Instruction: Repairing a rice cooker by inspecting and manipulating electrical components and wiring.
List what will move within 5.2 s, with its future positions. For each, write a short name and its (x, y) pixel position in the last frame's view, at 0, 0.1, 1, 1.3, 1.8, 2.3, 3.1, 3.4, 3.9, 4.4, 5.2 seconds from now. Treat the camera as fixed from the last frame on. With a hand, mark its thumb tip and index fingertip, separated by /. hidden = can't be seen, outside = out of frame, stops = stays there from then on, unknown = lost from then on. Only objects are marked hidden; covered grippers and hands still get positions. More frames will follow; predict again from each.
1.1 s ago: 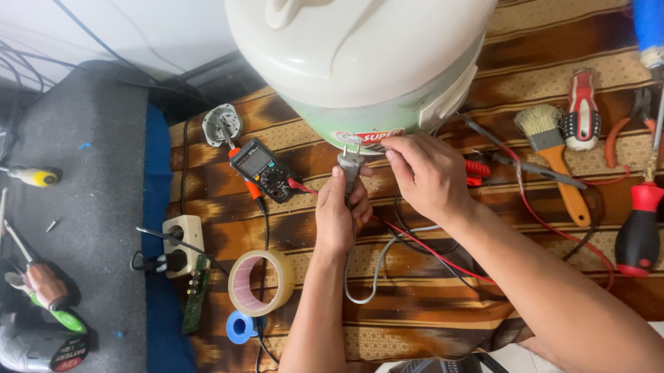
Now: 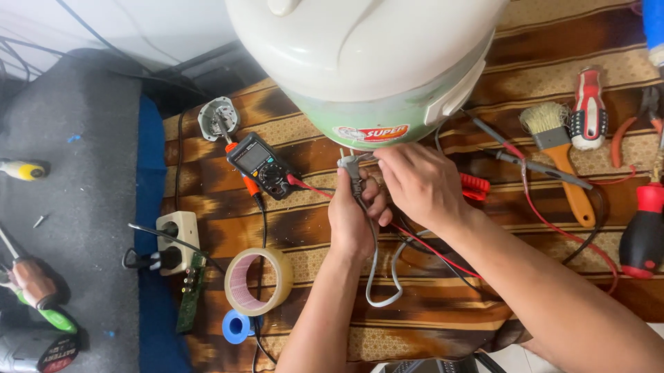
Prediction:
grey two-pin power plug with cord: (351, 169) (356, 169) (361, 168) (362, 167) (364, 167) stops
small thin metal blade: (365, 154) (369, 159) (378, 147) (376, 150) (384, 145) (377, 148) (374, 150) (372, 148) (376, 147) (379, 146) (378, 155)
left hand: (341, 168)/(366, 173) (347, 167)/(371, 174) (367, 171)/(369, 168) (368, 172)/(364, 172) (368, 172)/(376, 178) (373, 174)/(375, 175) (369, 174)/(371, 169) (369, 175)/(371, 169) stops
right hand: (383, 164)/(374, 160) (386, 162)/(375, 155) (389, 146)/(384, 146) (386, 152)/(383, 152) (391, 145)/(386, 142) (395, 148)/(381, 146) (393, 154)/(381, 153) (391, 153)/(380, 149) (395, 153)/(385, 151) (396, 150)/(384, 145) (389, 152)/(391, 157)

